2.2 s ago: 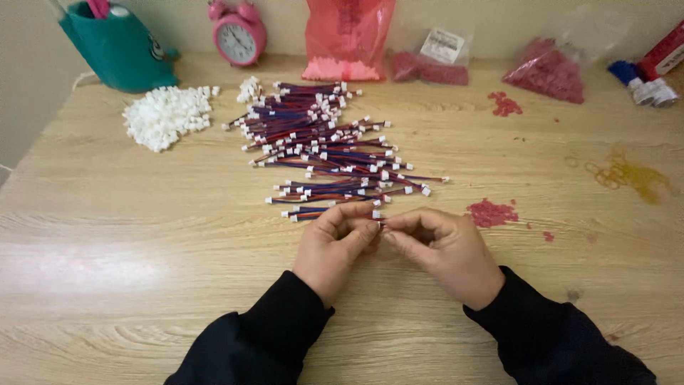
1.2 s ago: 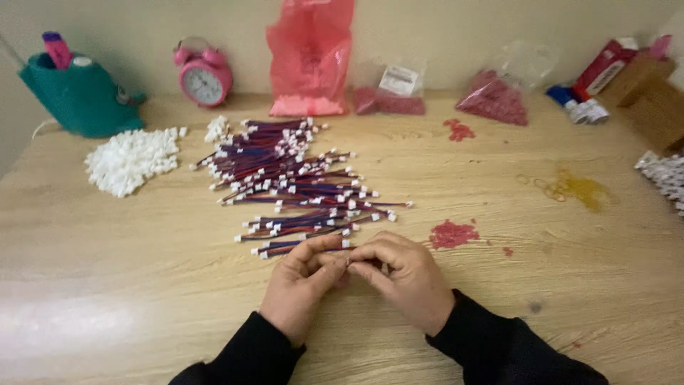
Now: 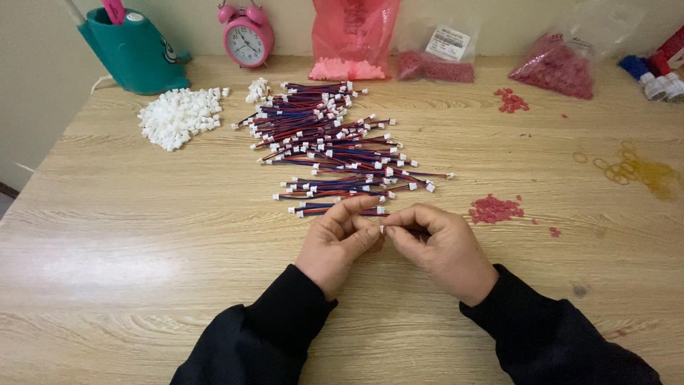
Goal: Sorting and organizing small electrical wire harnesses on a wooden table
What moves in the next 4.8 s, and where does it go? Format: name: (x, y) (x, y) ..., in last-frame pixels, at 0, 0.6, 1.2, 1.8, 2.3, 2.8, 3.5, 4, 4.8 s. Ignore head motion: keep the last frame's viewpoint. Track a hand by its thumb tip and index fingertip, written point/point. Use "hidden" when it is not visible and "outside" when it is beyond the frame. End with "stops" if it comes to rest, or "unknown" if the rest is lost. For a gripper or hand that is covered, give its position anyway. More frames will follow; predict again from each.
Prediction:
red and blue wire harness: (391, 228) (398, 251) (406, 260) stops
red and blue wire harness: (323, 211) (365, 213) (368, 218) (395, 225) (396, 220) (389, 214) (373, 211) (376, 215) (379, 221)
left hand: (380, 229)/(377, 201) (337, 211)/(341, 194) (334, 221)/(334, 215) (362, 223)/(361, 211) (366, 223)/(364, 214) (366, 216)/(368, 208) (363, 212)/(365, 204) (371, 217)/(368, 208) (372, 220)/(370, 205)
right hand: (391, 234)/(385, 226) (386, 251)/(381, 243) (483, 209)/(481, 200) (477, 224)/(475, 215) (466, 233)/(471, 231) (429, 221)/(419, 213) (377, 222)/(373, 209) (376, 222)/(371, 214) (375, 223)/(372, 220)

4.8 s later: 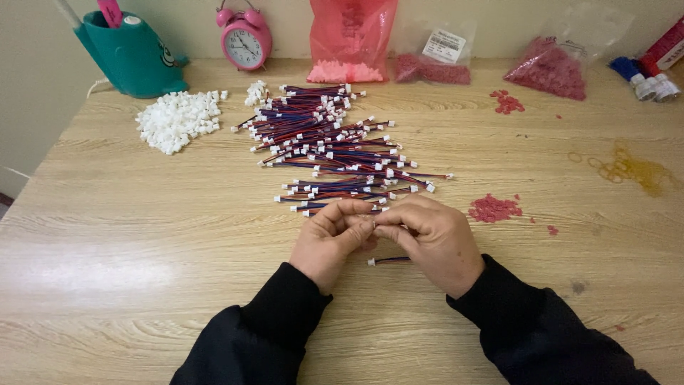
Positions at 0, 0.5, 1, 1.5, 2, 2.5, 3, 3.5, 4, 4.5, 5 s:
red and blue wire harness: (379, 222) (396, 230) (402, 258) stops
red and blue wire harness: hidden hidden (347, 213) (353, 215) (352, 210) (370, 211) (396, 220) (374, 216) (376, 216) (373, 219) (378, 221)
left hand: (373, 222)/(371, 207) (376, 229)/(373, 209) (287, 206)/(287, 194) (314, 217)/(309, 214) (319, 222)/(315, 220) (331, 209)/(333, 208) (359, 217)/(362, 205) (362, 219)/(366, 209) (367, 224)/(365, 212) (363, 220)/(361, 205) (366, 224)/(359, 208)
right hand: (377, 225)/(374, 222) (383, 232)/(376, 225) (405, 221)/(395, 218) (561, 210)/(544, 209) (554, 233)/(562, 233) (533, 223)/(537, 227) (450, 218)/(438, 219) (382, 220)/(380, 207) (384, 217)/(380, 207) (374, 218)/(371, 213) (372, 221)/(372, 218)

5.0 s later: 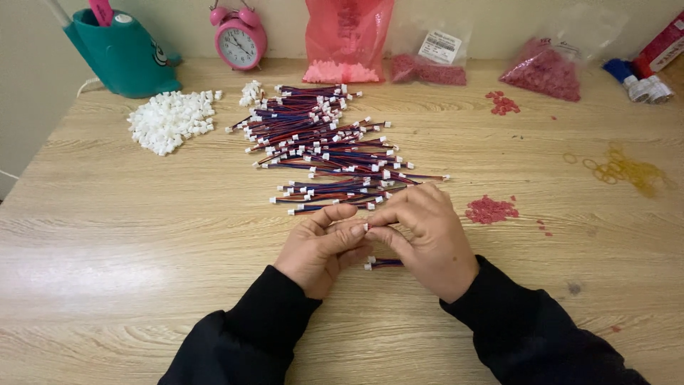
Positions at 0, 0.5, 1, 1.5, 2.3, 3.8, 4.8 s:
red and blue wire harness: (374, 225) (373, 228) (384, 230) (385, 235) (398, 255) stops
red and blue wire harness: hidden hidden hidden (331, 211) (341, 207) (358, 216) (368, 225)
left hand: (361, 229)/(354, 212) (359, 229)/(353, 212) (366, 234)/(358, 212) (375, 234)/(370, 216) (302, 220)/(296, 221) (346, 217)/(350, 210) (357, 225)/(352, 206)
right hand: (368, 227)/(367, 223) (369, 231)/(364, 224) (377, 233)/(373, 226) (381, 239)/(373, 231) (575, 253)/(572, 248) (365, 223)/(358, 214) (362, 229)/(363, 223)

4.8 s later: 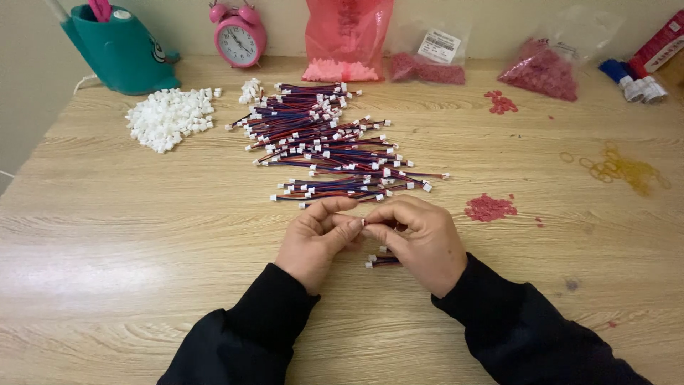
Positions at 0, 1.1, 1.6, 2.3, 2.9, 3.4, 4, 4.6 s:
red and blue wire harness: (369, 222) (370, 223) (381, 230) (432, 281) stops
red and blue wire harness: hidden hidden (342, 201) (342, 201) (346, 206) (362, 198) (372, 199) (376, 211)
left hand: (359, 222)/(353, 204) (365, 224)/(362, 204) (369, 229)/(364, 206) (287, 191)/(284, 182) (308, 213)/(304, 209) (321, 199)/(324, 204) (346, 212)/(345, 204) (343, 207)/(345, 201)
right hand: (364, 226)/(366, 220) (369, 225)/(363, 219) (380, 235)/(372, 228) (429, 238)/(421, 230) (546, 217)/(546, 217) (537, 215)/(541, 224) (537, 197)/(532, 199) (547, 189)/(537, 183)

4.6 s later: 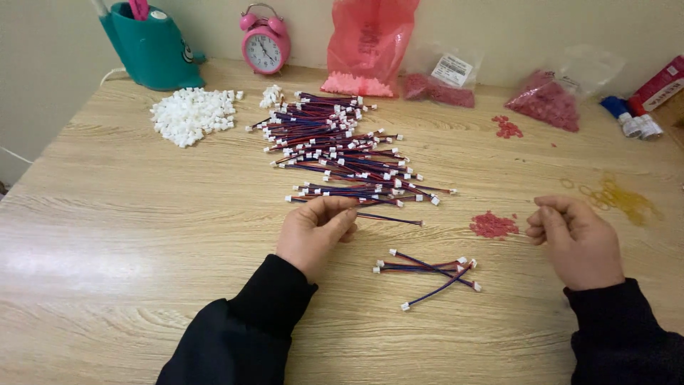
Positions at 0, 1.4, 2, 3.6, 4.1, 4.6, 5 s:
red and blue wire harness: (385, 218) (371, 219) (371, 221) (423, 258) stops
right hand: (547, 210)/(538, 204) (377, 219)/(369, 212) (373, 217)/(367, 213) (563, 263)/(557, 255) (511, 259)/(505, 254) (496, 251)/(495, 245) (496, 254)/(498, 253)

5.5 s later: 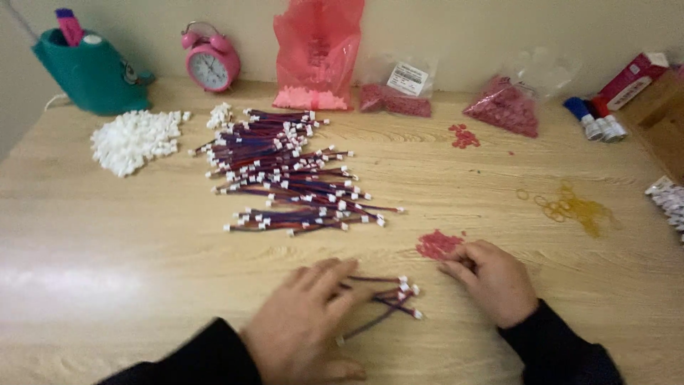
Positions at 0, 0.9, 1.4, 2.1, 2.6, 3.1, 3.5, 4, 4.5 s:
red and blue wire harness: (379, 318) (336, 337) stops
red and blue wire harness: (372, 279) (325, 319) stops
red and blue wire harness: hidden (315, 228) (315, 228) (315, 228) (315, 228) (317, 229) (308, 221) (322, 252) (326, 261)
left hand: (358, 379)/(373, 289) outside unknown
right hand: (442, 265)/(450, 267) (435, 289)/(432, 282) unknown

